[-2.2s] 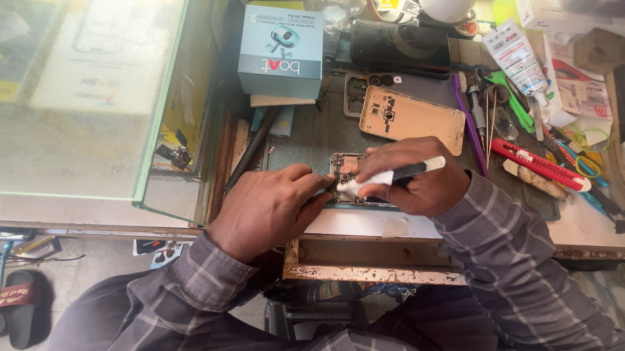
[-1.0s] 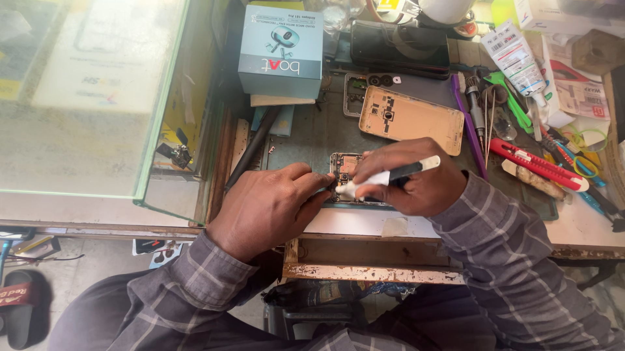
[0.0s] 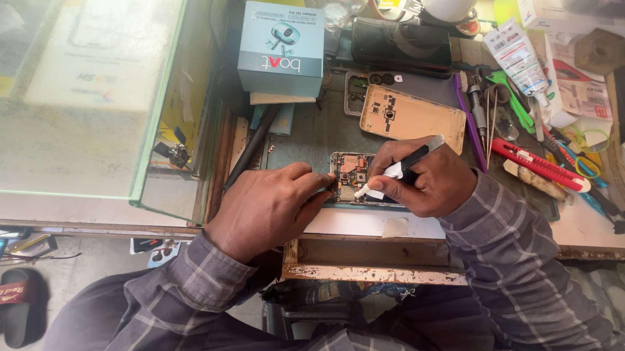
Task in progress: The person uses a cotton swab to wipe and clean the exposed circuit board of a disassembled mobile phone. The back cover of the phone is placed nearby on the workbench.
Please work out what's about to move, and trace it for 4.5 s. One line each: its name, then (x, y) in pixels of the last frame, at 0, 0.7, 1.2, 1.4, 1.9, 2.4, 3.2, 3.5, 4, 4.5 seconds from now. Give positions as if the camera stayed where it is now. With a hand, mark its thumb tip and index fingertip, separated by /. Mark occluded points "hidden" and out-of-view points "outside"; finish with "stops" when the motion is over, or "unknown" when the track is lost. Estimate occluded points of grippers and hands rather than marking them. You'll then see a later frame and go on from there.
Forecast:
black-and-white swab tool with white wad tip: (400, 168) (398, 166) (397, 165) (397, 165) (396, 165) (396, 166) (400, 165) (399, 164) (401, 164) (416, 137)
right hand: (370, 186)/(376, 179) (369, 186)/(378, 178) (368, 186)/(374, 178) (369, 186)/(373, 178) (368, 187)/(373, 177) (371, 187)/(374, 178) (373, 187)/(376, 181) (372, 184)/(375, 175) (374, 182)/(379, 178) (384, 147)/(390, 146)

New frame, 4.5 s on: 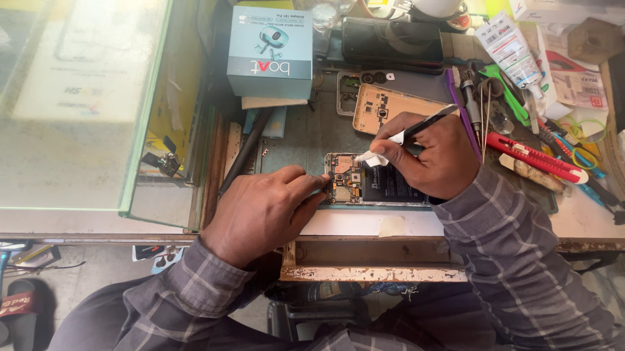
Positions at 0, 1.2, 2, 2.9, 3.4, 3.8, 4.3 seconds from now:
black-and-white swab tool with white wad tip: (405, 134) (394, 142) (395, 143) (392, 145) (389, 148) (389, 156) (389, 155)
right hand: (373, 145)/(381, 144) (363, 157)/(370, 153) (364, 156)/(370, 152) (362, 157)/(368, 151) (360, 159)/(366, 154) (359, 170)/(364, 162) (359, 169)/(362, 162)

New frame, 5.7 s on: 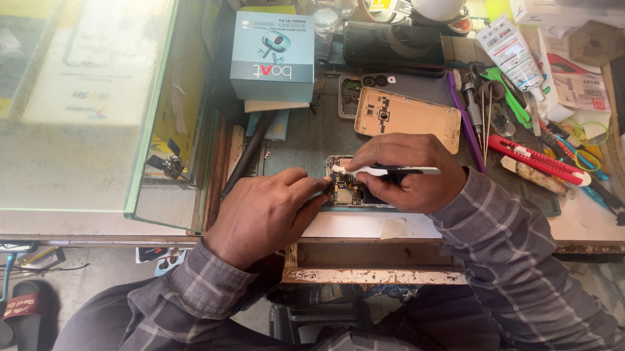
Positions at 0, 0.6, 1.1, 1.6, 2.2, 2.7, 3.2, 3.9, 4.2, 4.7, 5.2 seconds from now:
black-and-white swab tool with white wad tip: (386, 171) (385, 171) (385, 171) (382, 168) (383, 170) (386, 180) (385, 181) (381, 175) (383, 177) (384, 182) (384, 186)
right hand: (361, 180)/(351, 165) (359, 181)/(354, 168) (357, 182)/(351, 170) (360, 175)/(349, 163) (359, 177)/(348, 164) (359, 196)/(350, 184) (357, 199)/(350, 187) (356, 191)/(345, 177) (356, 192)/(347, 181) (356, 199)/(349, 187) (355, 205)/(350, 194)

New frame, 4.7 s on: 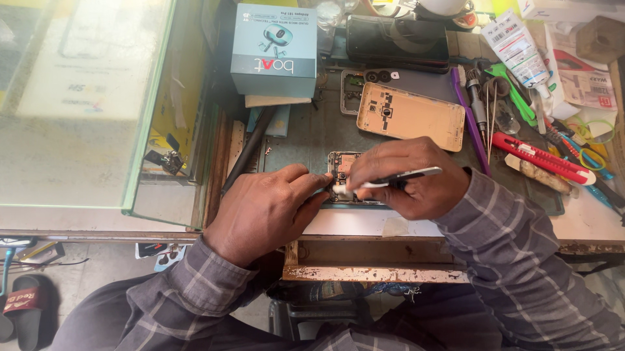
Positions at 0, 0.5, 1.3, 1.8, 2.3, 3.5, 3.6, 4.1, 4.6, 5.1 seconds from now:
black-and-white swab tool with white wad tip: (388, 180) (388, 185) (389, 185) (389, 182) (387, 174) (384, 168) (386, 175) (386, 173) (384, 170) (386, 176)
right hand: (359, 198)/(352, 185) (358, 204)/(353, 193) (359, 203)/(354, 191) (361, 199)/(353, 189) (359, 191)/(351, 177) (356, 185)/(355, 175) (356, 198)/(353, 186) (354, 192)/(352, 179) (355, 188)/(353, 178) (356, 196)/(354, 184)

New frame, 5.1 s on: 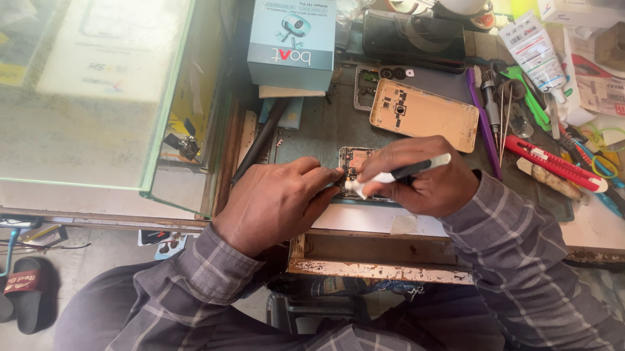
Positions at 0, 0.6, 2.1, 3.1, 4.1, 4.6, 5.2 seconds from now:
black-and-white swab tool with white wad tip: (397, 174) (398, 170) (399, 165) (399, 156) (399, 146) stops
right hand: (366, 193)/(365, 181) (366, 187)/(365, 172) (366, 183)/(365, 169) (368, 168)/(368, 153) (370, 158)/(370, 145) stops

